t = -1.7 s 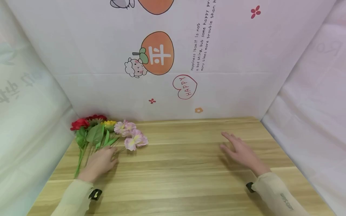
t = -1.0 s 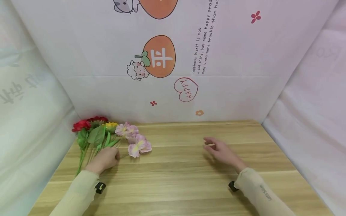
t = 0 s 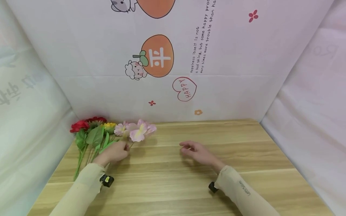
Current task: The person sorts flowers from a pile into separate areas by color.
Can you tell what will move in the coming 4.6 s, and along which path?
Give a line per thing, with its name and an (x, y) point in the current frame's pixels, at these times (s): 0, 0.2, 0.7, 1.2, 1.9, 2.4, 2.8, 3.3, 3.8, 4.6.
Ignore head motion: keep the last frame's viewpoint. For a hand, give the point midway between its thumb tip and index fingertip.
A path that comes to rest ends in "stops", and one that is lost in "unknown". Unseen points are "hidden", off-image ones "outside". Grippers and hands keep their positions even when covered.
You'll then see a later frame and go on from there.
pink flower: (140, 132) (148, 123) (159, 110) (167, 109) (169, 112) (185, 110) (207, 110) (233, 116) (237, 122) (238, 126)
left hand: (130, 152) (140, 144) (161, 135) (173, 135) (175, 135) (165, 141) (145, 145) (119, 156) (102, 163) (89, 161)
right hand: (184, 148) (181, 148) (171, 150) (172, 155) (176, 154) (192, 151) (216, 149) (241, 152) (249, 155) (253, 155)

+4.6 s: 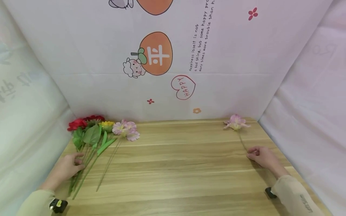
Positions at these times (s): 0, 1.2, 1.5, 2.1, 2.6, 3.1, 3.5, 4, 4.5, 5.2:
dark red flower with broad leaves: (92, 133) (95, 135) (95, 134) (89, 125) (102, 117) (119, 109) (128, 106) (141, 104) (156, 106) (164, 109)
left hand: (87, 160) (88, 163) (88, 163) (88, 154) (104, 146) (123, 136) (134, 133) (149, 131) (164, 133) (173, 129)
right hand: (252, 153) (251, 154) (251, 154) (244, 148) (232, 146) (222, 148) (214, 152) (195, 154) (173, 153) (170, 158)

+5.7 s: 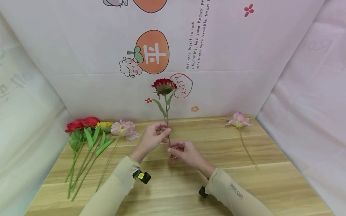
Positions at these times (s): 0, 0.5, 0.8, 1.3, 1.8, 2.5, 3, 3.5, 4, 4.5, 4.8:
dark red flower with broad leaves: (167, 110) (170, 111) (183, 113) (202, 119) (205, 122) (207, 124) (205, 127) stops
left hand: (174, 128) (174, 130) (167, 135) (149, 142) (131, 148) (109, 153) (97, 156) (93, 156) (84, 156) (78, 160) (78, 160)
right hand: (171, 150) (176, 148) (189, 149) (207, 151) (213, 152) (216, 152) stops

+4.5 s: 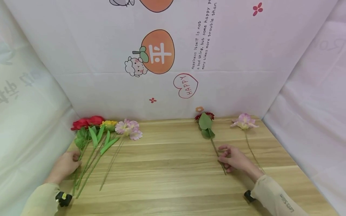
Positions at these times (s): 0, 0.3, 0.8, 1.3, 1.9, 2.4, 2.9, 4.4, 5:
red rose: (91, 133) (91, 133) (91, 132) (91, 130) (91, 118) (107, 115) (128, 111) (160, 113) (166, 117)
left hand: (83, 158) (83, 158) (81, 159) (81, 155) (94, 146) (113, 140) (134, 137) (169, 133) (169, 136)
right hand: (222, 154) (221, 155) (221, 154) (220, 153) (217, 152) (215, 152) (206, 153) (170, 157) (172, 157)

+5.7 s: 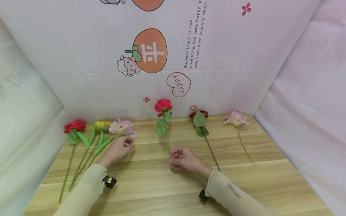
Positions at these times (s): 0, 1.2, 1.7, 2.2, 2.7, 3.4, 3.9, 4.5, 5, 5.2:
red rose: (165, 126) (172, 127) (171, 131) stops
white tulip: (101, 145) (101, 145) (97, 143) (95, 144) (93, 142) (89, 138) (91, 128) (115, 127) (134, 128) (136, 128)
left hand: (138, 143) (106, 149) (100, 153) (92, 153) (88, 157) (85, 150) (92, 138) (117, 136) (137, 136) (139, 136)
right hand: (173, 159) (180, 160) (181, 159) (181, 157) (181, 156) (180, 157) (181, 156) (172, 158) (151, 167) (145, 168)

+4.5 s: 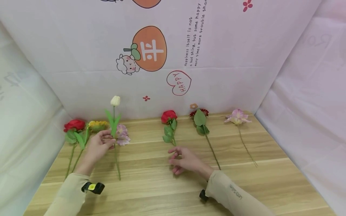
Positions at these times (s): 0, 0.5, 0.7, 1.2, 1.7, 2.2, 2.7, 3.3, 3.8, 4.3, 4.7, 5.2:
white tulip: (114, 127) (134, 127) (136, 128) (137, 130) (134, 134) (133, 137) (134, 139) stops
pink flower: (122, 134) (122, 134) (122, 134) (122, 134) (122, 134) (122, 134) (122, 134) (122, 134) (122, 134) (118, 134) (117, 134) (114, 121)
left hand: (117, 136) (137, 135) (139, 135) (141, 143) (139, 147) (138, 148) (137, 151) (136, 150) (127, 148) (108, 152) (107, 151) (114, 144)
right hand: (172, 157) (151, 166) (145, 167) (142, 167) (141, 168) (139, 167) (137, 169) (137, 166) (145, 162) (157, 160) stops

